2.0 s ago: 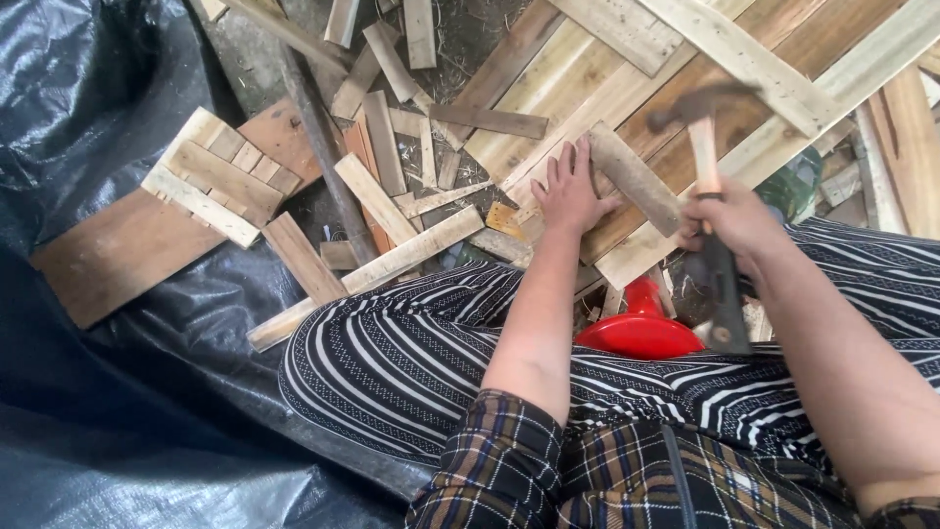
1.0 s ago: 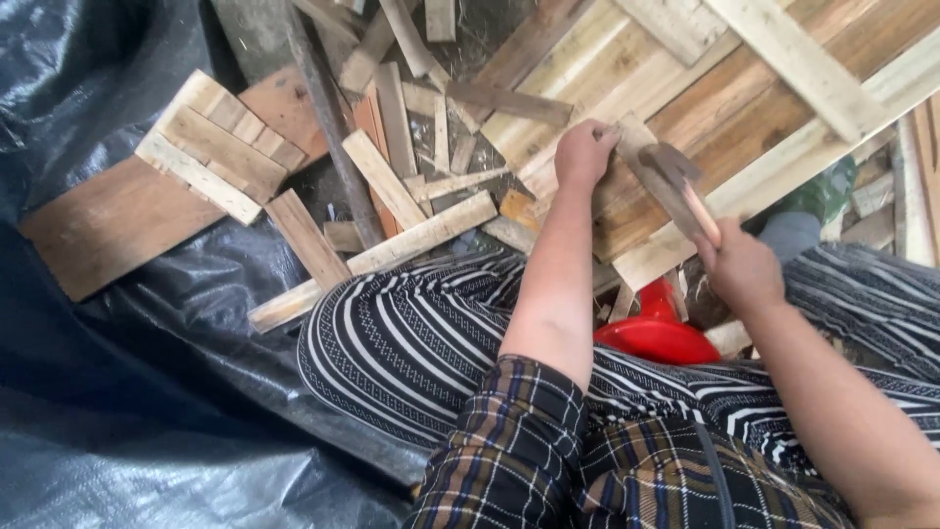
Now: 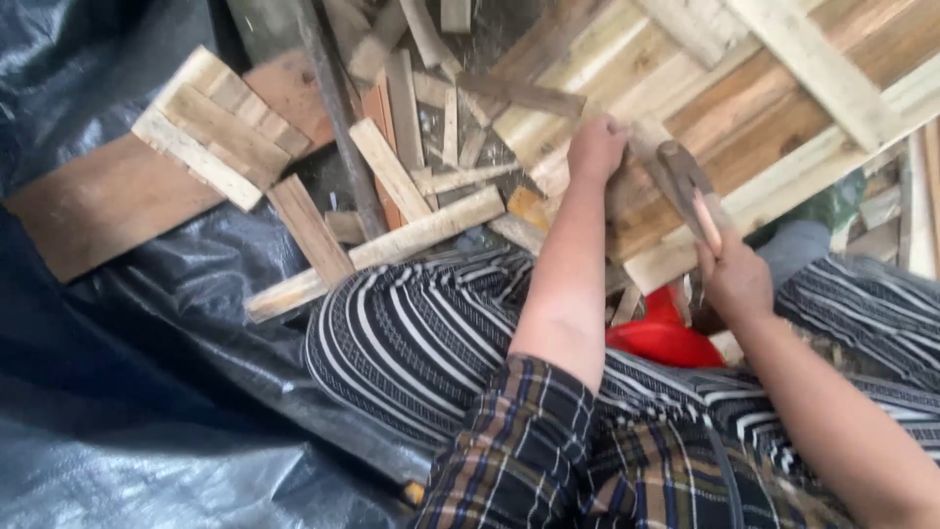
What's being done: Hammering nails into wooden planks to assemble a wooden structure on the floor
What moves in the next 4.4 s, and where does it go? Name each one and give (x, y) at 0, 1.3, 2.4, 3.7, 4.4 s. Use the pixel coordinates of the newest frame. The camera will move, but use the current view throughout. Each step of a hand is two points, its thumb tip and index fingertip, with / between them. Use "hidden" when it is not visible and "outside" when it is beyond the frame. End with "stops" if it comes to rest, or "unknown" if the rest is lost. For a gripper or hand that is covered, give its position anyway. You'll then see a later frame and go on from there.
claw hammer with black grip: (707, 225) (784, 177) (778, 188) (754, 169) (804, 121)
large panel of joined wooden planks: (730, 76) (730, 76) (734, 69) (766, 45) (766, 45)
left hand: (626, 129)/(620, 138) (536, 160)/(527, 180) (521, 137)/(507, 134) (558, 188)/(546, 196) (627, 181)/(637, 141)
right hand: (702, 246)/(719, 245) (759, 200)/(766, 206) (746, 208)/(755, 203) (730, 181)/(746, 189) (789, 144)/(810, 132)

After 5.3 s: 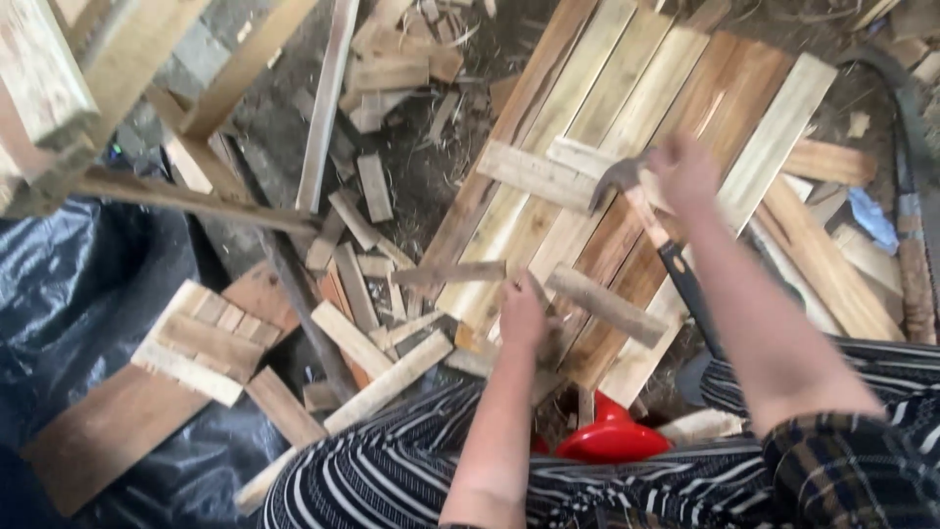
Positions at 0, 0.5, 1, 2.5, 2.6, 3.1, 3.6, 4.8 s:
small blue-rimmed bowl of nails: hidden hidden hidden (547, 252) (550, 251) (548, 246) (510, 235) (400, 307)
left hand: (558, 326)/(522, 268) (556, 317)/(514, 263) (557, 316)/(521, 260) (464, 249)/(531, 219) (467, 248)/(533, 215) (480, 242)/(532, 214) (481, 239)/(491, 226) (400, 321)/(390, 324)

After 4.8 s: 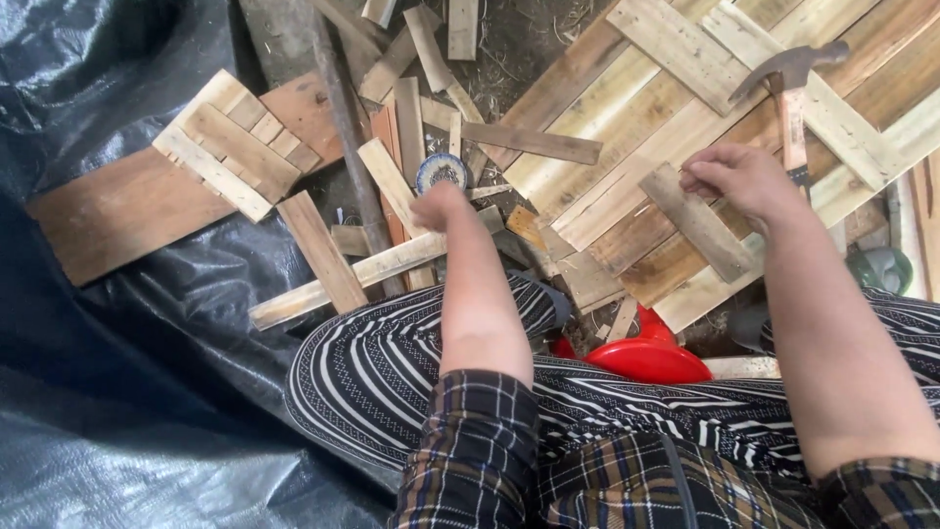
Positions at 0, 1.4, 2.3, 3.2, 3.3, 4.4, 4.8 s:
left hand: (439, 191)/(427, 193) (533, 142)/(533, 135) (629, 192)/(632, 175) stops
right hand: (697, 169)/(688, 169) (656, 174)/(650, 176) (657, 177)/(657, 175) stops

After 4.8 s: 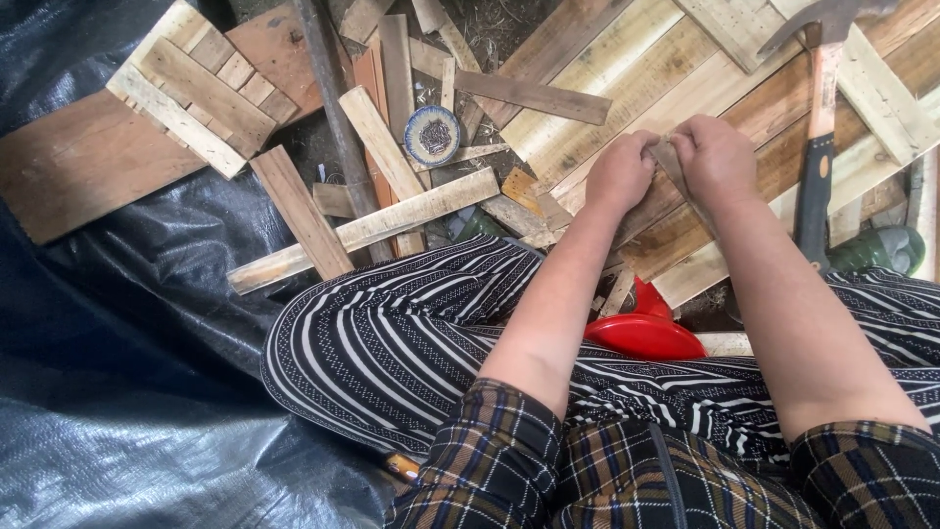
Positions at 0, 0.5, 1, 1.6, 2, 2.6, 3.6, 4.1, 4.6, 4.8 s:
claw hammer with black grip: (821, 125) (821, 125) (822, 125) (788, 188) (755, 203) (750, 213) (732, 202) (750, 196) (847, 178) (834, 181)
left hand: (646, 160)/(655, 143) (648, 162)/(656, 145) (650, 175)/(645, 155) (694, 209)/(682, 171) (688, 210)/(679, 173) (685, 207)/(678, 171) (652, 195)/(638, 173) (649, 189)/(639, 190) (525, 167)/(506, 154) (545, 125)/(524, 124)
right hand: (676, 142)/(682, 142) (670, 144)/(676, 145) (792, 134)/(845, 109) (771, 203)/(782, 198) (742, 217)/(764, 221) (737, 226)/(755, 220) (710, 210)/(733, 205) (731, 203)/(745, 210) (826, 176)/(849, 179) (817, 183)/(840, 186)

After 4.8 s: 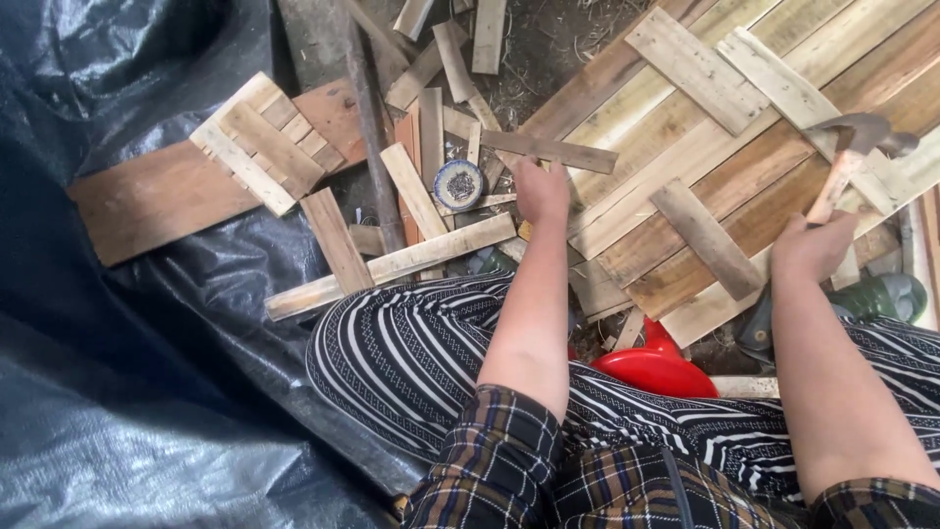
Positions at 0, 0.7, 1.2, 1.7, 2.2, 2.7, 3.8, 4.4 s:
thin dark brown wooden slat: (546, 150) (541, 134) (603, 171) (602, 170) (605, 171) (601, 167) (602, 164) (598, 159)
left hand: (554, 162)/(535, 163) (559, 130)/(525, 135) (595, 173)/(597, 178) (592, 172)/(591, 181) (591, 171)/(589, 176) (617, 162)/(577, 146) (603, 162)/(572, 139) (548, 164)/(535, 161)

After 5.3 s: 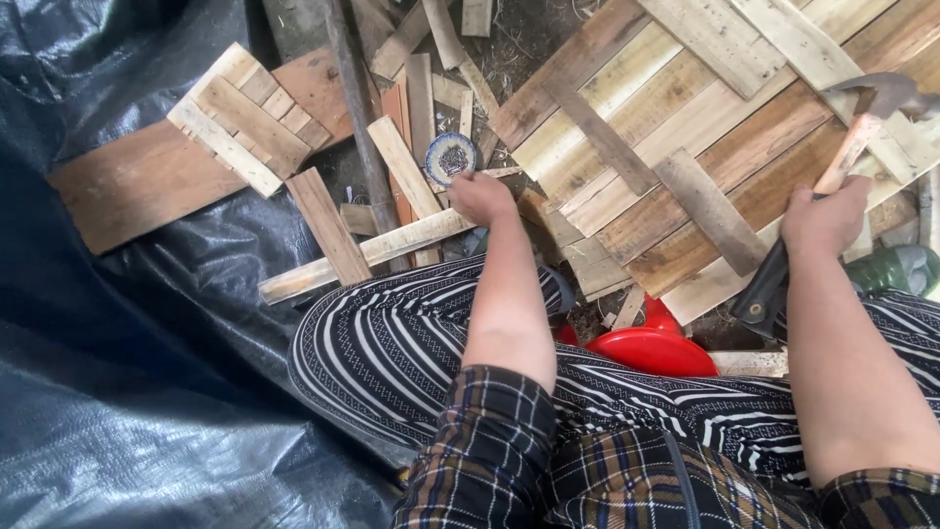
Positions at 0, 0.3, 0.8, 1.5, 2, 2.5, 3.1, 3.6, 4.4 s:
left hand: (474, 176)/(475, 176) (455, 179)/(443, 170) (469, 173)/(466, 166) (474, 164)/(474, 164) (456, 117)/(454, 109) (495, 92)/(507, 87) (557, 107)/(569, 98) (627, 171)/(637, 175) (609, 155)/(612, 146)

